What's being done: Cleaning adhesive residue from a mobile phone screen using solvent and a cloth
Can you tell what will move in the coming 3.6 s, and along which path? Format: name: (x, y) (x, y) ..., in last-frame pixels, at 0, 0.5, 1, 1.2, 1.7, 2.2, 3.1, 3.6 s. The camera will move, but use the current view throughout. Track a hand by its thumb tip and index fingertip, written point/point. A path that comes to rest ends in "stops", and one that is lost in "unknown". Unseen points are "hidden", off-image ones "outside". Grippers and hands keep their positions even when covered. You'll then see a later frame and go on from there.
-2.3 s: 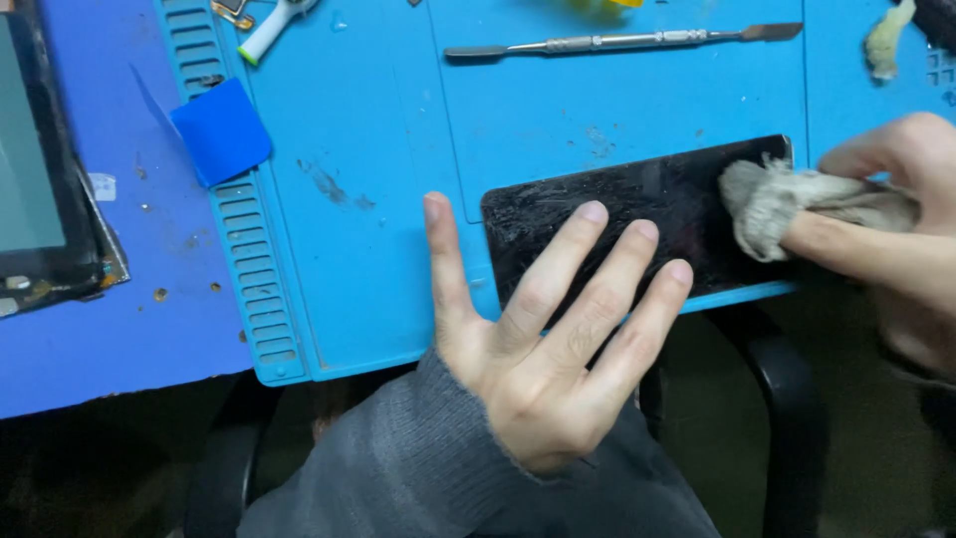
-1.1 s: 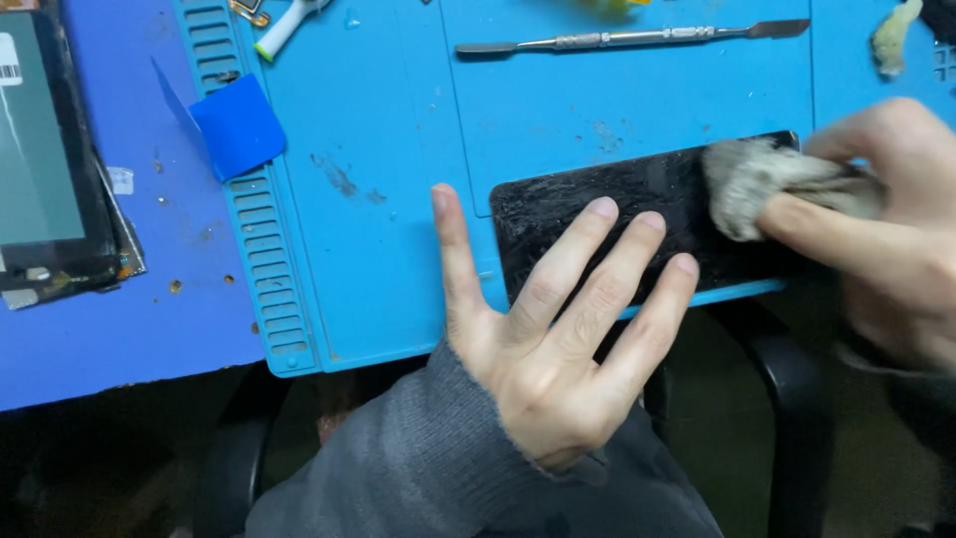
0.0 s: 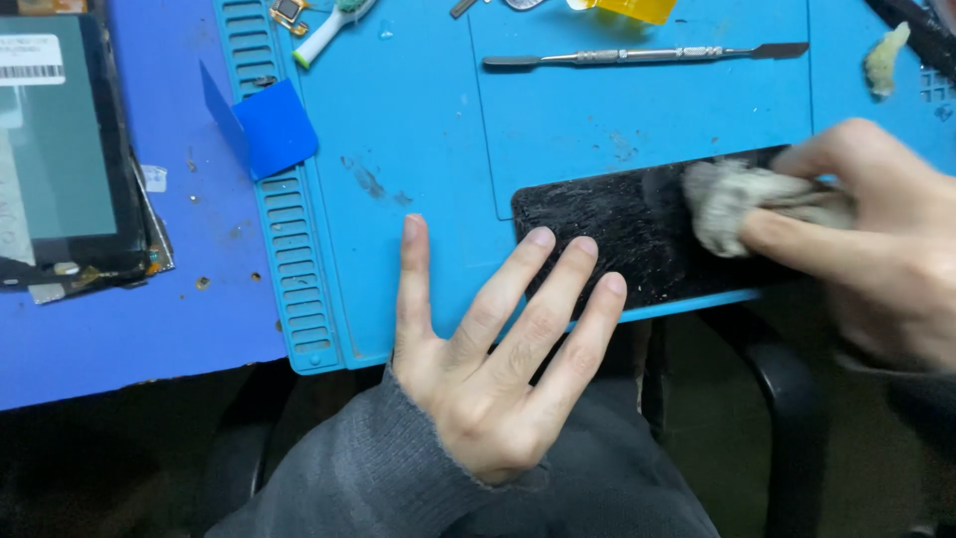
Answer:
grey cleaning cloth: (747, 202) (747, 195) (730, 191) (731, 195) (713, 193) (750, 203) (682, 189) (671, 194)
left hand: (606, 303)/(627, 290) (624, 319)/(641, 290) (627, 297)/(636, 293) (626, 290)/(634, 291) (633, 284)/(637, 294) (628, 296)/(642, 294) (634, 322)/(651, 299) (638, 323)/(659, 312)
right hand: (766, 240)/(731, 212) (758, 201)/(785, 176) (763, 214)/(760, 192) (744, 222)/(788, 173) (748, 221)/(794, 179) (753, 221)/(796, 185) (787, 250)/(695, 217) (783, 271)/(707, 209)

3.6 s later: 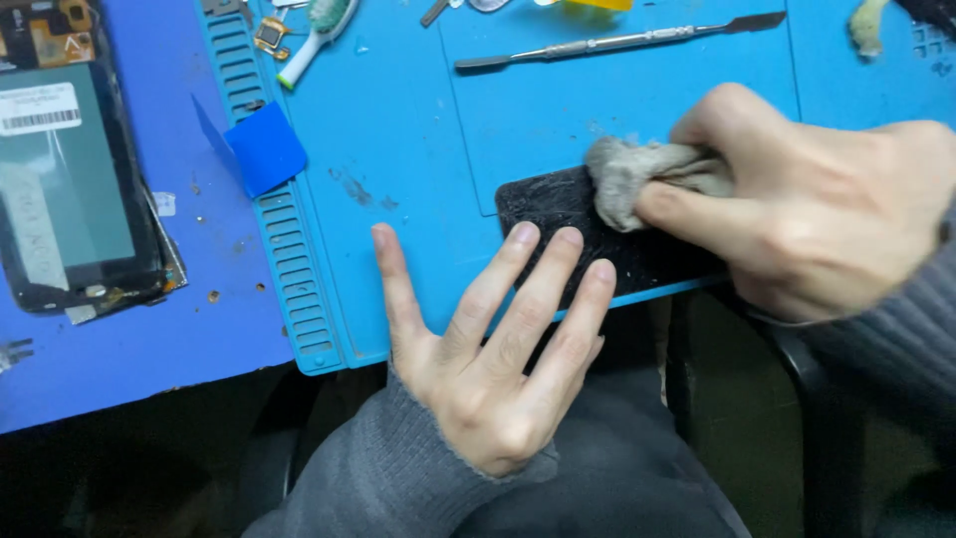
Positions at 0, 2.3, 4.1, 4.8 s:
grey cleaning cloth: (642, 175) outside (231, 482) (624, 437)
left hand: (599, 292)/(617, 279) outside/(71, 493) (253, 510)/(220, 519) (623, 409)/(596, 377)
right hand: (761, 237)/(677, 184) (466, 339)/(285, 231) unknown

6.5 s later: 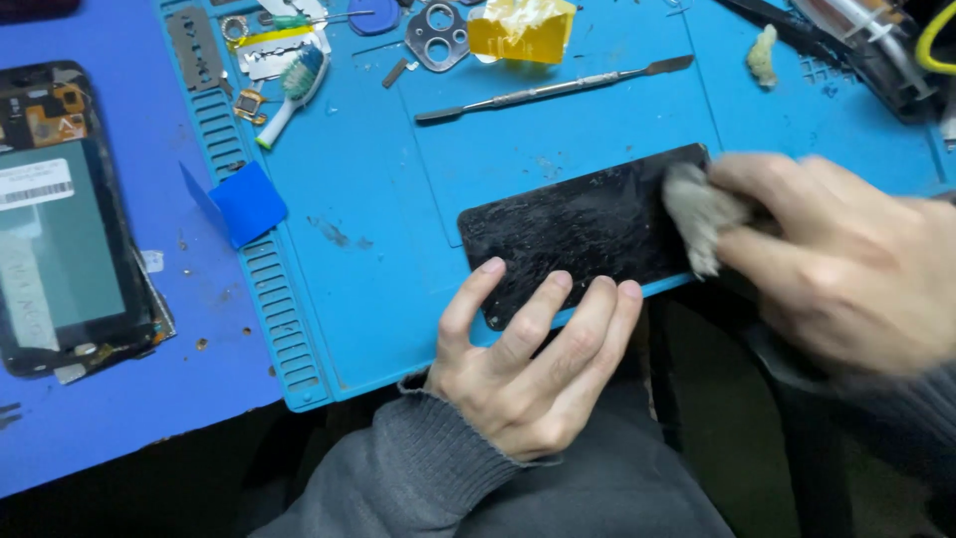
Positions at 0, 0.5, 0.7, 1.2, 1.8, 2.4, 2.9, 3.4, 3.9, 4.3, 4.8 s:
grey cleaning cloth: (702, 214) (707, 218) (735, 245) (729, 260) (686, 218) (730, 273) (730, 250) (723, 240) (707, 250) (677, 293) (663, 288)
left hand: (626, 306)/(635, 293) (636, 317)/(643, 292) (630, 312)/(643, 288) (641, 316)/(649, 295) (636, 315)/(645, 292) (635, 307)/(646, 293) (633, 303)/(643, 289) (627, 314)/(632, 301) (610, 315)/(617, 307) (600, 316)/(606, 313) (594, 306)/(599, 304)
right hand: (790, 267)/(728, 255) (787, 267)/(735, 259) (783, 272)/(739, 264) (768, 284)/(725, 272) (781, 275)/(722, 259) (775, 301)/(708, 260) (769, 294)/(722, 272) (761, 289)/(724, 278) (748, 298)/(718, 282) (727, 266)/(678, 252) (717, 264)/(682, 253)

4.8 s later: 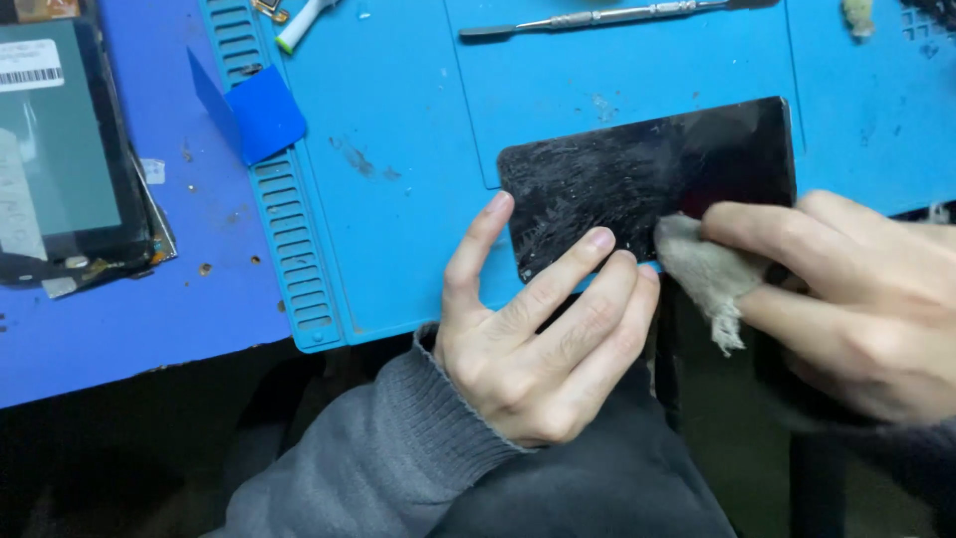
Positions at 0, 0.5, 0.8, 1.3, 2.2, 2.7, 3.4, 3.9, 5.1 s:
grey cleaning cloth: (710, 273) (705, 278) (731, 198) (753, 187) (677, 273) (670, 254) (633, 276) (646, 261) (611, 235)
left hand: (649, 285)/(651, 283) (637, 288)/(643, 290) (620, 299)/(633, 306) (556, 292)/(569, 284) (538, 289)/(549, 297) (526, 306)/(546, 296) (512, 312)/(537, 311) (514, 306)/(521, 331) (510, 326)/(547, 297)
right hand: (778, 254)/(737, 238) (769, 271)/(708, 239) (767, 278)/(719, 208) (772, 276)/(759, 225) (726, 255)/(705, 252) (699, 272)/(628, 230) (682, 255)/(660, 243) (692, 245)/(662, 237) (666, 233)/(658, 235)

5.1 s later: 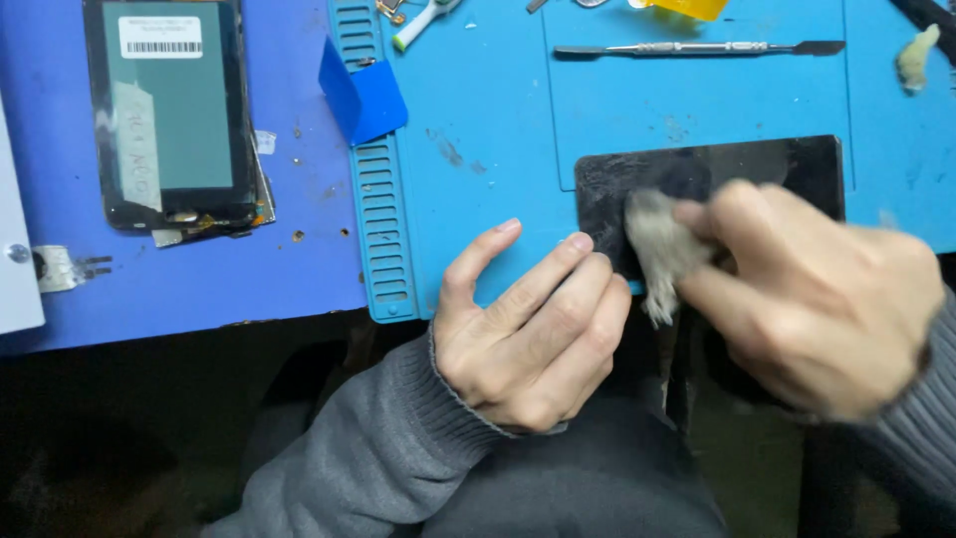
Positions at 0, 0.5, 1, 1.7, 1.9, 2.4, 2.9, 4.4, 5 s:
grey cleaning cloth: (665, 248) (677, 222) (676, 213) (659, 177) (705, 177) (708, 181) (700, 193) (779, 201) (752, 196)
left hand: (598, 311)/(620, 293) (612, 303)/(630, 299) (609, 297)/(627, 301) (600, 288)/(619, 302) (608, 287)/(623, 302) (601, 288)/(621, 301) (605, 292)/(621, 301) (664, 261)/(682, 241) (666, 255)/(679, 243)
right hand: (722, 251)/(711, 254) (739, 233)/(721, 241) (757, 220)/(738, 247) (755, 215)/(725, 234) (775, 239)/(756, 247) (790, 231)/(758, 230) (802, 229)/(766, 235) (754, 209)/(762, 173) (739, 199)/(768, 195)

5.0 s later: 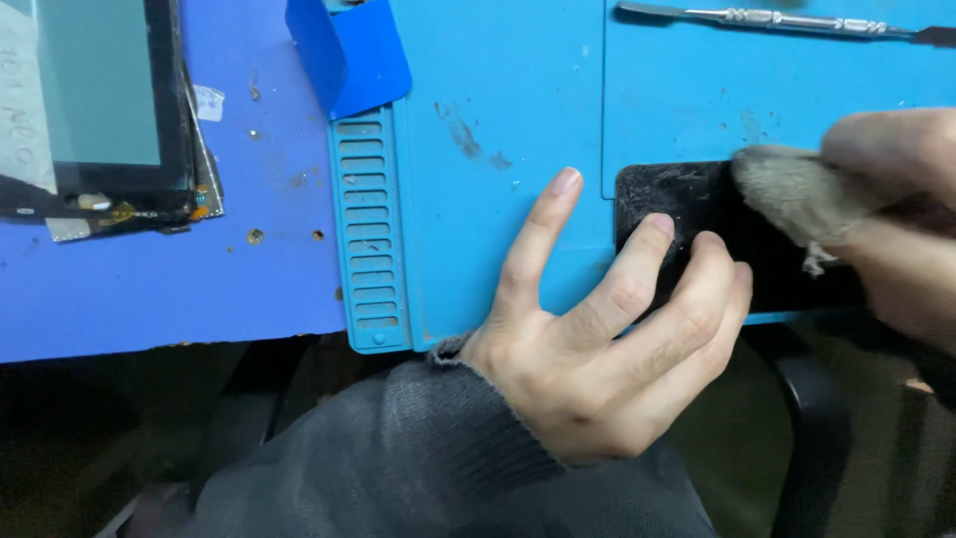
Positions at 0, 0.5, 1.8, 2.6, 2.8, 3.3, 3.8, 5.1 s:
grey cleaning cloth: (799, 197) (791, 191) (813, 201) (793, 210) (807, 213) (792, 222) (768, 224) (738, 214)
left hand: (726, 299)/(735, 275) (722, 296)/(733, 272) (714, 306)/(727, 280) (709, 315)/(723, 281) (713, 314)/(724, 279) (700, 331)/(717, 289) (694, 358)/(715, 298) (685, 358)/(708, 317)
right hand: (784, 201)/(817, 196) (791, 213)/(809, 153) (777, 214)/(813, 190) (756, 217)/(850, 250) (778, 232)/(831, 184) (753, 230)/(786, 214) (744, 230)/(760, 193) (729, 236)/(729, 180)

